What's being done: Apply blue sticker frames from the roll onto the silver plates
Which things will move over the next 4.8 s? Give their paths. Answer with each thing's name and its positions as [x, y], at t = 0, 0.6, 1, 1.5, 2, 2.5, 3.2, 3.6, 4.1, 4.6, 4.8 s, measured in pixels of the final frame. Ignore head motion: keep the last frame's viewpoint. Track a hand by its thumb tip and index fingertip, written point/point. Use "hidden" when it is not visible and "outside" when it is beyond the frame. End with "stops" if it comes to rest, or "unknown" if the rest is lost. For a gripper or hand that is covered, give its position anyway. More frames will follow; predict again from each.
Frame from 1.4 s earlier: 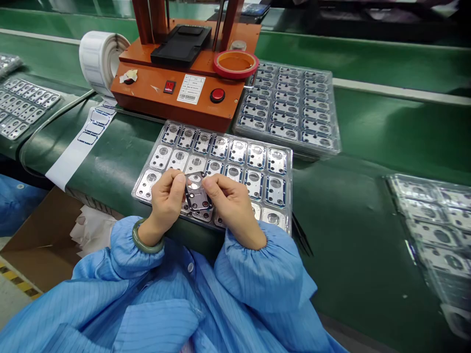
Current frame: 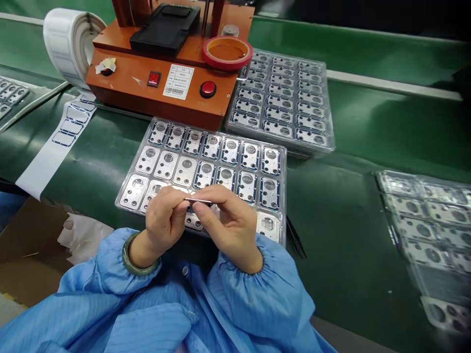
right hand: [197, 204]/[193, 201] [197, 204]/[194, 203] [195, 199]/[193, 199] [195, 197]/[193, 199] [195, 196]/[195, 199] [192, 196]/[192, 199] stops

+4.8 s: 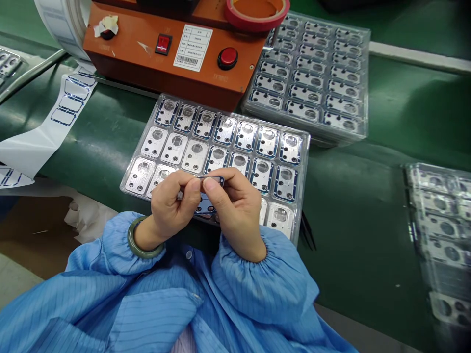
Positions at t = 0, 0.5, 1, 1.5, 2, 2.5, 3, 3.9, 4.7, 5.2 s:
silver plate with blue frame: [210, 181] [212, 183] [211, 182] [211, 184] [212, 184] [204, 192] [203, 190] [198, 174] [193, 153] [193, 153]
left hand: [198, 183]/[198, 190] [201, 184]/[201, 191] [199, 182]/[199, 190] [198, 183]/[199, 190] [199, 182]/[200, 190] [194, 175]/[196, 184] [191, 173]/[193, 183] [188, 160]/[190, 163] [142, 158]/[143, 151] [67, 117]/[42, 123]
right hand: [204, 179]/[203, 182] [206, 179]/[207, 185] [206, 179]/[207, 185] [204, 180]/[206, 184] [204, 181]/[209, 188] [208, 180]/[208, 178] [206, 181]/[204, 185] [226, 174]/[221, 167] [219, 175]/[214, 180] [212, 174]/[210, 175]

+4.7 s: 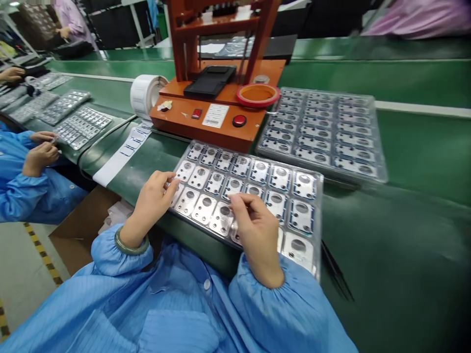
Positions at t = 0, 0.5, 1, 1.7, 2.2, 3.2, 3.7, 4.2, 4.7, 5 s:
blue sticker frame: [127, 150] [127, 150] [127, 150] [130, 149] [146, 154] [205, 201] [210, 195] [211, 195] [203, 186] [197, 175]
left hand: [177, 180]/[177, 176] [129, 151]/[113, 153] [130, 153]/[129, 155] [128, 149]/[128, 147] [142, 157]/[141, 157] [196, 201]/[197, 194] [195, 199]/[188, 170] [200, 199]/[201, 197] [191, 189]/[192, 191] [190, 174]/[189, 177]
right hand: [232, 196]/[229, 201] [228, 197]/[228, 200] [225, 197]/[226, 201] [223, 198]/[224, 203] [223, 198]/[222, 204] [215, 205]/[215, 210] [223, 202]/[221, 208] [219, 204]/[217, 209] [212, 196]/[209, 199] [204, 179]/[204, 183]

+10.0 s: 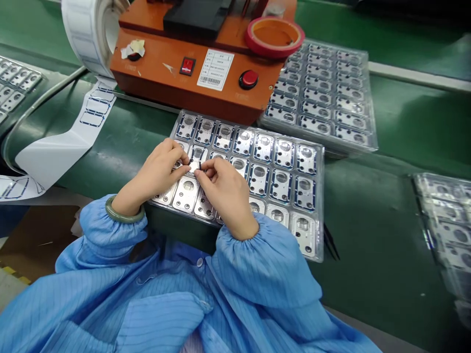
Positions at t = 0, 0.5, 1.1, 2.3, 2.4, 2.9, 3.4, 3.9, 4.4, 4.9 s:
silver plate: [196, 160] [204, 168] [230, 171] [228, 182] [233, 185] [238, 200] [269, 229] [281, 256] [297, 276] [296, 283]
blue sticker frame: [196, 160] [203, 166] [227, 171] [225, 180] [229, 183] [234, 197] [260, 225] [271, 249] [284, 268] [283, 275]
black tweezers: [330, 242] [330, 242] [330, 242] [330, 242] [330, 242] [328, 232] [326, 222] outside outside outside
left hand: [187, 166]/[186, 164] [182, 182]/[191, 173] [218, 186]/[215, 165] [225, 192]/[220, 184] [228, 197]/[223, 189] [232, 212]/[227, 202] [252, 232]/[244, 228] [283, 261]/[266, 249] [289, 279]/[293, 244] [293, 277]/[302, 255]
right hand: [199, 171]/[200, 171] [213, 178]/[212, 173] [233, 189]/[235, 186] [239, 200]/[241, 192] [243, 205]/[245, 196] [328, 213]/[346, 196] [325, 237]/[328, 237] [407, 277]/[442, 279] [400, 284]/[422, 279] [359, 300]/[429, 314]

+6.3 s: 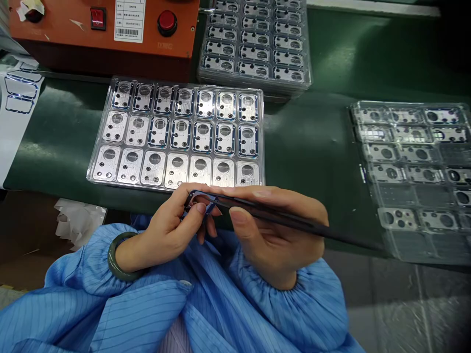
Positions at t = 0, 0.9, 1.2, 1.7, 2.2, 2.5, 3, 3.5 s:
black tweezers: [296, 223] [287, 224] [287, 222] [284, 214] [280, 213] stops
left hand: [207, 205]/[218, 194] [196, 199]/[216, 200] [193, 197]/[214, 198] [190, 197]/[210, 197] [190, 196]/[208, 199] stops
right hand: [228, 209]/[258, 190] [227, 213]/[252, 197] [227, 210]/[250, 194] [227, 205]/[257, 193] [229, 204]/[257, 194] [228, 205]/[257, 194] [230, 206]/[257, 195] [228, 205]/[253, 201]

